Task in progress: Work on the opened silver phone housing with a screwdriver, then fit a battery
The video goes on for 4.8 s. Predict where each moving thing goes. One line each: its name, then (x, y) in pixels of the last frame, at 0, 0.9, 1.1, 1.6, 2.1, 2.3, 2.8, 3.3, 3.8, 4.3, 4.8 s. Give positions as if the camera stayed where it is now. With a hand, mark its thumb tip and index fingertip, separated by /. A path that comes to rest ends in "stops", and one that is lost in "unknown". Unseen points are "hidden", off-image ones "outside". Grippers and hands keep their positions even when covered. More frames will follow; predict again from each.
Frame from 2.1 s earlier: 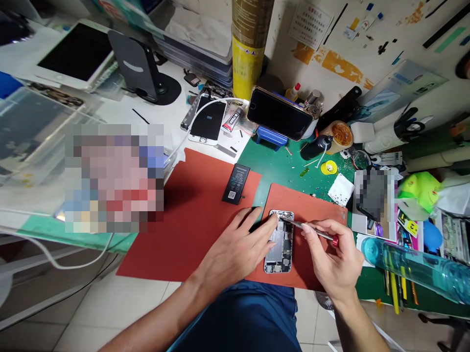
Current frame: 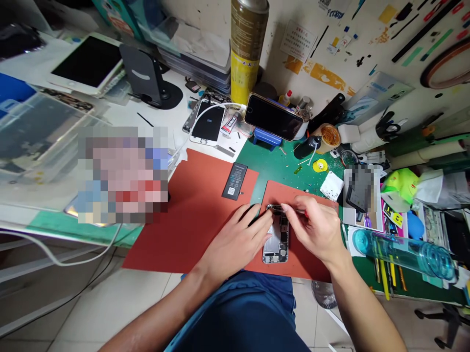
red-capped precision screwdriver: (292, 211) (337, 216) (322, 227) (298, 237) (298, 237) (299, 239) (300, 239) (304, 224) (295, 217) (285, 216) (282, 213)
left hand: (269, 235)/(276, 216) (260, 233)/(259, 237) (262, 233)/(267, 227) (264, 238)/(265, 239) (263, 236)/(266, 240) (262, 235)/(266, 240) (264, 240)/(267, 240) (277, 248)/(278, 223) (277, 249)/(277, 220) (276, 248)/(273, 223) (277, 249)/(272, 224)
right hand: (290, 207)/(293, 208) (338, 211)/(344, 214) (325, 223)/(332, 221) (302, 237)/(308, 230) (299, 239)/(307, 232) (298, 242)/(307, 235) (299, 239)/(306, 232) (302, 227)/(309, 218) (291, 221)/(294, 214) (284, 220)/(281, 214) (279, 211)/(278, 211)

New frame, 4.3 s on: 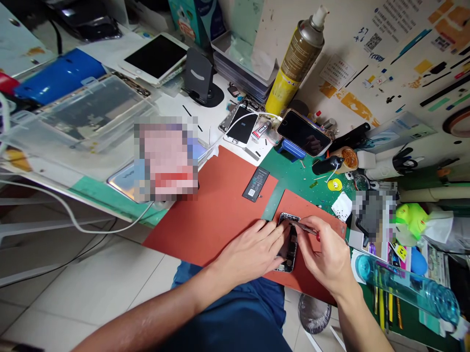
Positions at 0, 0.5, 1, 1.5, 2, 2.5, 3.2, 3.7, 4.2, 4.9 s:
left hand: (283, 257)/(284, 230) (284, 257)/(282, 231) (284, 257)/(283, 232) (284, 256)/(282, 233) (284, 256)/(282, 232) (284, 257)/(280, 236) (282, 256)/(278, 236) (281, 252)/(278, 239) (281, 252)/(280, 240) (281, 257)/(283, 231)
right hand: (300, 229)/(299, 224) (297, 220)/(297, 220) (297, 224)/(298, 224) (296, 222)/(297, 224) (295, 219)/(297, 223) (298, 217)/(297, 223) (296, 216)/(296, 221) (295, 219)/(292, 229) (294, 216)/(292, 227) (308, 217)/(309, 224)

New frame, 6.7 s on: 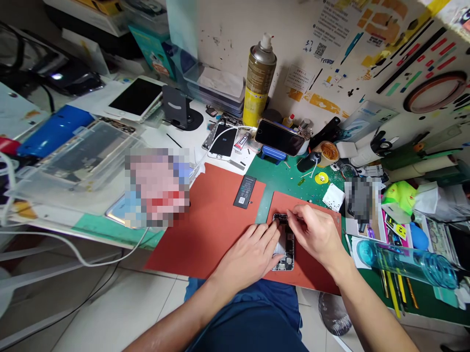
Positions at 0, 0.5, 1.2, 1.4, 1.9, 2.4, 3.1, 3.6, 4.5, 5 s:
red-capped precision screwdriver: (292, 217) (292, 217) (289, 218) (284, 221) (279, 221) (283, 219) (278, 221) (336, 249) (414, 288) (384, 293)
left hand: (282, 254)/(280, 228) (282, 254)/(280, 228) (284, 255)/(281, 229) (285, 258)/(281, 231) (284, 256)/(280, 229) (283, 254)/(282, 229) (282, 254)/(277, 235) (280, 250)/(275, 238) (279, 248)/(292, 227) (270, 254)/(270, 258)
right hand: (292, 216)/(292, 222) (291, 215)/(292, 221) (291, 215)/(296, 219) (289, 217)/(297, 218) (291, 218)/(296, 216) (291, 216)/(295, 218) (286, 220)/(286, 226) (282, 214)/(284, 224) (367, 269)/(361, 267) (345, 276)/(345, 266)

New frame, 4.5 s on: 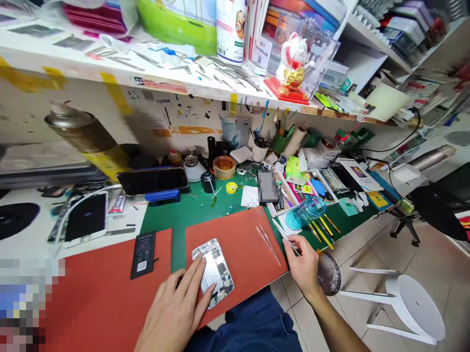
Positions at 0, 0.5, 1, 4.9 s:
opened silver phone housing: (213, 273) (220, 266) stops
left hand: (209, 283)/(206, 255) (184, 304)/(189, 307) outside unknown
right hand: (287, 239)/(285, 240) (279, 257)/(278, 248) unknown

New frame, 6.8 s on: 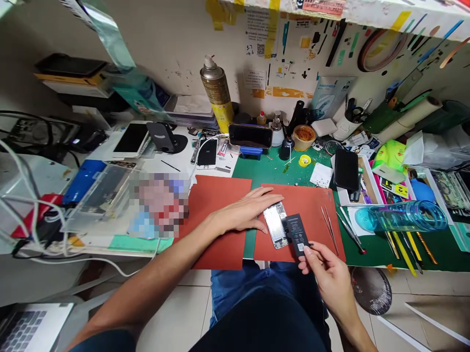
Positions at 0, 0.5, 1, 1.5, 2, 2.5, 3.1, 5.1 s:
black phone battery: (297, 236) (273, 225) (272, 224) (274, 224) (273, 229) (273, 228) (272, 228) hidden
left hand: (270, 233)/(286, 198) (270, 229)/(281, 212) (271, 225)/(276, 213) (271, 227)/(276, 212) (277, 240)/(285, 228) stops
right hand: (305, 248)/(301, 245) (279, 230)/(279, 235) (281, 233)/(283, 236) (281, 237)/(282, 233) (286, 222)/(290, 229) (288, 224)/(290, 232) (287, 224)/(289, 231) outside/(395, 318)

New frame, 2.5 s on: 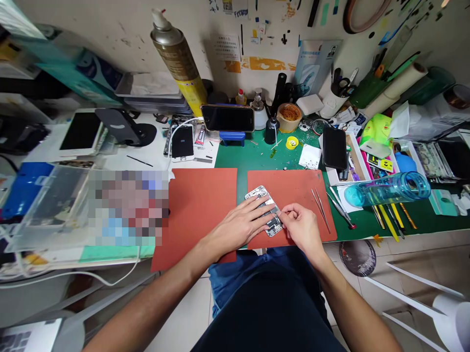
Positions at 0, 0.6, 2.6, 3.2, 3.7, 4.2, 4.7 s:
black smartphone: hidden hidden hidden hidden hidden (417, 298) (335, 245)
right hand: (278, 210)/(281, 218) (277, 210)/(281, 217) (446, 327)/(381, 282) unknown

